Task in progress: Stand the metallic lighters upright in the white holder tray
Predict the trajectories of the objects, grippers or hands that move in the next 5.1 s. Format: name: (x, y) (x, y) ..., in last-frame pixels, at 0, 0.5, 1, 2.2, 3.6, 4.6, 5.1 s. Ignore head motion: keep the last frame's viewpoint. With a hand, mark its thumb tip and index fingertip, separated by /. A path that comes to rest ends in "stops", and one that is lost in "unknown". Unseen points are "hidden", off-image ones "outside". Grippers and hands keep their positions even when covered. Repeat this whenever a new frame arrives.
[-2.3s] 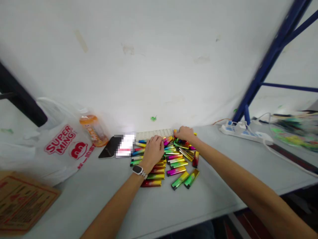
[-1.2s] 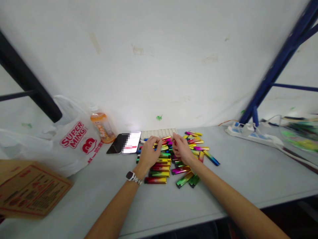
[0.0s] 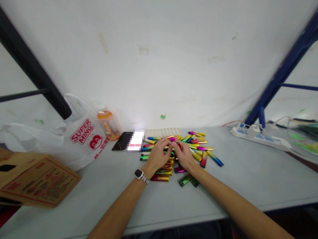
red and gold metallic lighter: (173, 146) (174, 145) (171, 144) (165, 128) stops
left hand: (172, 145)/(174, 147) (172, 145)/(174, 148) (176, 146)/(176, 144) (166, 126)/(167, 125) (168, 142)/(173, 139) (150, 141)/(154, 140) (165, 149)/(167, 136)
right hand: (172, 144)/(176, 151) (175, 145)/(176, 150) (175, 141)/(172, 142) (179, 135)/(178, 143) (176, 144)/(174, 142) (165, 143)/(163, 142) (163, 141)/(163, 139)

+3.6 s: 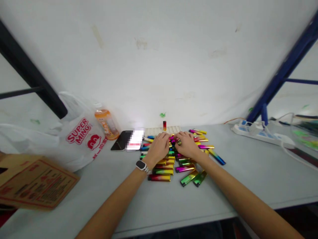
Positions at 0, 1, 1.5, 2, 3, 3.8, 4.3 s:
red and gold metallic lighter: hidden (162, 138) (168, 138) (159, 141) (156, 145) stops
left hand: (168, 141)/(173, 138) (150, 140)/(154, 140) (165, 148)/(167, 135) (164, 142)/(165, 142) (162, 142)/(160, 150) (162, 143)/(162, 150) (163, 140)/(163, 147)
right hand: (177, 143)/(174, 141) (165, 142)/(163, 141) (163, 140)/(163, 138) (165, 139)/(166, 137) (165, 146)/(163, 145) (164, 145)/(163, 146) (165, 143)/(166, 144)

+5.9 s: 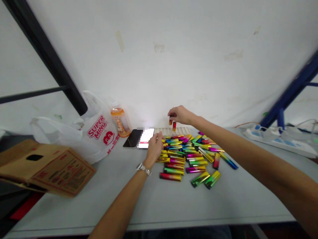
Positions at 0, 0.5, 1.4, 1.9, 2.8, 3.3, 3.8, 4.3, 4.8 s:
left hand: (161, 132)/(164, 140) (164, 134)/(165, 143) (167, 137)/(166, 145) (167, 137)/(166, 145) (166, 137)/(166, 140) (164, 135)/(165, 135) (165, 134)/(167, 135) (165, 133)/(168, 135) (167, 137)/(168, 138)
right hand: (171, 119)/(168, 118) (170, 122)/(168, 121) (171, 122)/(170, 123) (175, 124)/(173, 121) (175, 120)/(174, 120) (176, 120)/(174, 120) (177, 123)/(175, 122) (177, 132)/(175, 130) (175, 136)/(176, 135)

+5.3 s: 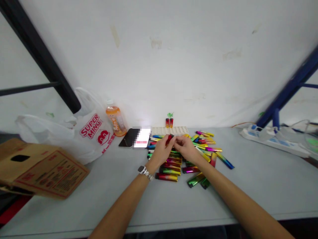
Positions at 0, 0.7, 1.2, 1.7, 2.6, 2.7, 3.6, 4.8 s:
red and gold metallic lighter: (169, 140) (168, 143) (167, 143) (166, 142) (168, 147) (167, 148) (161, 134) (164, 124)
left hand: (175, 139)/(173, 143) (174, 141)/(171, 149) (173, 139)/(170, 148) (171, 139)/(169, 148) (167, 135)/(168, 151) (164, 134)/(167, 150) (154, 130)/(164, 142) (155, 137)/(153, 147)
right hand: (172, 144)/(172, 147) (174, 145)/(177, 151) (173, 147)/(177, 152) (174, 147)/(176, 152) (171, 150)/(166, 144) (171, 151)/(166, 146) (162, 128)/(160, 127) (165, 121)/(163, 122)

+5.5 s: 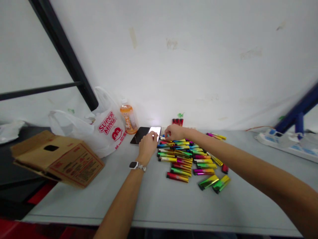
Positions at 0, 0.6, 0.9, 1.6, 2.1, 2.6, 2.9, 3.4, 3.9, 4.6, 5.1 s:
red and gold metallic lighter: (168, 135) (164, 138) (171, 130) (193, 136) (193, 138) (193, 139) (193, 139) (195, 138) (194, 133) (186, 123) (186, 123)
left hand: (156, 135)/(158, 138) (156, 135)/(159, 138) (160, 134)/(163, 136) (182, 144)/(181, 149) (182, 144)/(180, 151) stops
right hand: (168, 139)/(167, 139) (167, 144)/(167, 142) (170, 133)/(172, 132) (190, 133)/(190, 142) (190, 138)/(193, 146) (188, 137)/(192, 147) (188, 139)/(191, 148) (192, 137)/(194, 145) (190, 134)/(190, 134) (187, 122)/(184, 120) (188, 120)/(186, 119)

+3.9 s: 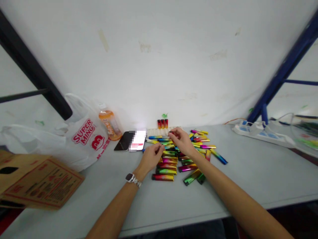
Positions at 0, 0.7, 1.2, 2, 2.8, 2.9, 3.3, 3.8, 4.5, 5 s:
red and gold metallic lighter: (173, 133) (169, 124) stops
red and gold metallic lighter: (163, 177) (163, 177) (163, 177) (163, 177) (159, 169) (160, 167) (162, 166) (163, 165) (170, 135) (178, 137)
left hand: (164, 146)/(162, 154) (164, 145)/(163, 152) (164, 145)/(163, 152) (161, 143)/(162, 149) (152, 140)/(155, 145) (153, 140)/(154, 145) (153, 141)/(154, 146) (153, 140)/(155, 146) (154, 140)/(155, 147) (165, 123)/(174, 127)
right hand: (170, 134)/(170, 135) (170, 122)/(168, 121) (170, 121)/(169, 120) (170, 130)/(167, 124) (160, 173)/(163, 169) (160, 171)/(163, 168) (161, 170)/(162, 164) (163, 167)/(164, 164) (170, 132)/(171, 134) (179, 127)/(178, 142)

